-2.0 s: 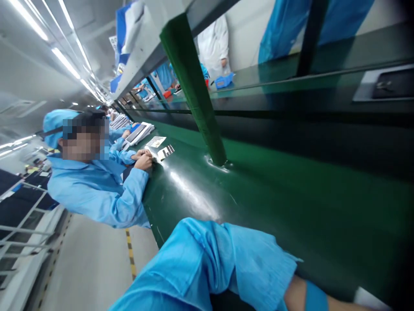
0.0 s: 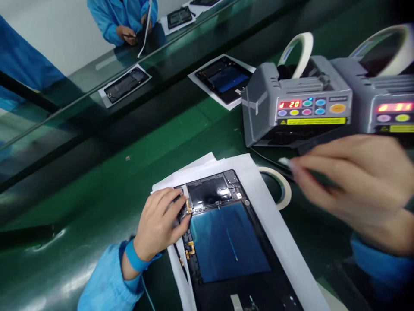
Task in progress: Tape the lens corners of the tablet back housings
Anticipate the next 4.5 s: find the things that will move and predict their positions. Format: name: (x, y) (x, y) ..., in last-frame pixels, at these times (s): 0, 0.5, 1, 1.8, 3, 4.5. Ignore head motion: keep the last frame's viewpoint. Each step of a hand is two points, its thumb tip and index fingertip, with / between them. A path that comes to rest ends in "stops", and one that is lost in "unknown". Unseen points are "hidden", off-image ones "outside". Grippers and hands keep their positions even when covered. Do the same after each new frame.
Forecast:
small piece of white tape: (285, 162) (249, 204) (250, 209) (252, 213) (251, 216) (238, 189)
left hand: (187, 212)/(189, 200) (250, 201)/(233, 200) (236, 192)/(231, 199) (239, 196)/(235, 201) (237, 192)/(232, 198) (234, 192)/(232, 200)
right hand: (288, 166)/(286, 164) (253, 197)/(237, 189) (254, 202)/(238, 192) (255, 204)/(240, 195) (252, 207)/(241, 194) (244, 188)/(239, 189)

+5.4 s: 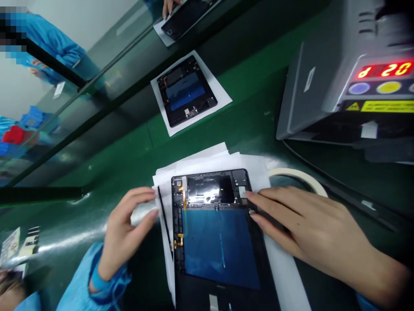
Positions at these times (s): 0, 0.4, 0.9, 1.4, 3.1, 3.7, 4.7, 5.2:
black tablet back housing on white sheets: (220, 246) (219, 250) (174, 273) (67, 269) (71, 243) stops
black tablet back housing on white sheet: (186, 91) (186, 91) (186, 91) (184, 108) hidden (214, 238) stops
small piece of white tape: (243, 192) (243, 192) (201, 200) (76, 229) hidden hidden hidden hidden
small piece of white tape: (369, 130) hidden hidden hidden (362, 130) (205, 210) (222, 198) (233, 201)
left hand: (157, 207)/(160, 199) (158, 243)/(170, 220) (147, 262)/(153, 238) (38, 264)/(38, 261) unknown
right hand: (259, 209)/(250, 196) (255, 217)/(247, 185) unknown

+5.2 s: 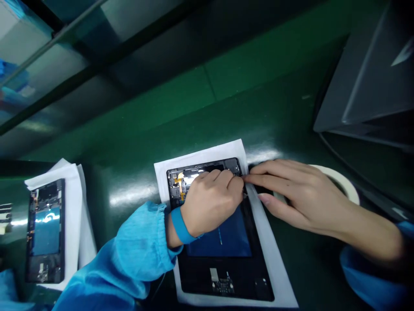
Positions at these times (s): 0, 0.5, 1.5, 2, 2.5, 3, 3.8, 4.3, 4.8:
small piece of white tape: (255, 196) (242, 201) (239, 204) (237, 209) (239, 209) (238, 180) (237, 179) stops
left hand: (239, 184)/(234, 190) (236, 184)/(231, 189) (229, 185)/(231, 189) stops
right hand: (257, 190)/(243, 181) (248, 194)/(238, 181) (246, 198)/(238, 186) (243, 205)/(237, 188) (242, 204)/(235, 184) (247, 185)/(241, 175) (242, 183)/(243, 174) (242, 183)/(243, 173) (240, 182)/(240, 178)

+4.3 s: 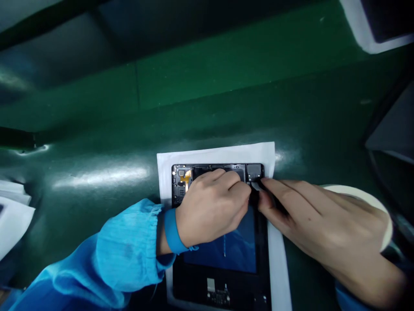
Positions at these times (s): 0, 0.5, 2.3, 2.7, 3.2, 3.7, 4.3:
small piece of white tape: (256, 186) (254, 184) (252, 206) hidden hidden hidden hidden
longer strip of white tape: hidden hidden (253, 253) (198, 178) (199, 173) (198, 174) hidden
left hand: (248, 192)/(242, 199) (248, 192)/(240, 199) (183, 213)/(182, 185) (189, 212)/(186, 183) (190, 213)/(187, 183) (189, 213)/(186, 184) (190, 213)/(187, 190)
right hand: (260, 192)/(267, 181) (259, 190)/(260, 185) (252, 255)/(238, 237) (194, 178)/(192, 173) (193, 176)/(191, 170) (192, 178)/(192, 172) (192, 190)/(189, 179)

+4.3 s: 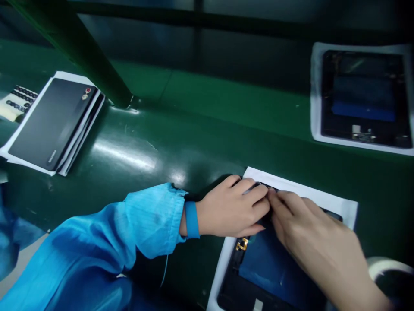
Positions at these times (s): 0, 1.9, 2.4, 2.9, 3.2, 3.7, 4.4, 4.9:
black tablet back housing on white sheet: (281, 263) (142, 167) (139, 150) stops
black tablet back housing on white sheet: (364, 97) hidden (289, 193) (289, 235) (292, 255) stops
longer strip of white tape: hidden (143, 121) (136, 104) stops
small piece of white tape: hidden hidden hidden hidden hidden outside (387, 251) (369, 255)
left hand: (264, 225)/(263, 202) (116, 141)/(122, 141) (100, 126)/(101, 126) outside/(282, 303) outside outside/(308, 292) (346, 231)/(317, 223) (330, 222)/(311, 220)

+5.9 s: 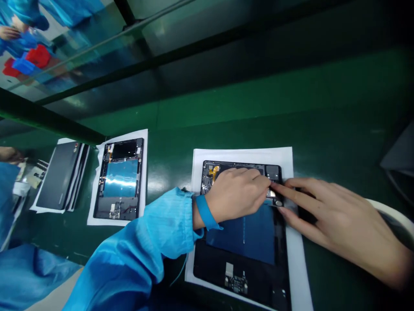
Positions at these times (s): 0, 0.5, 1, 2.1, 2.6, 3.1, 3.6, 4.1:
small piece of white tape: (274, 206) (287, 175) (281, 174) (272, 177) (271, 179) (271, 180) (279, 172) (279, 172)
left hand: (267, 188)/(260, 189) (269, 180)/(262, 187) (269, 179)/(263, 187) (269, 180)/(261, 188) (268, 183)/(258, 191) (266, 183)/(257, 190) (265, 179)/(262, 185) (277, 170)/(264, 173)
right hand: (282, 204)/(273, 188) (291, 181)/(287, 174) (287, 179)/(286, 173) (281, 180)/(279, 180) (279, 189)/(275, 189) (280, 194)/(269, 184) (327, 203)/(319, 194) outside

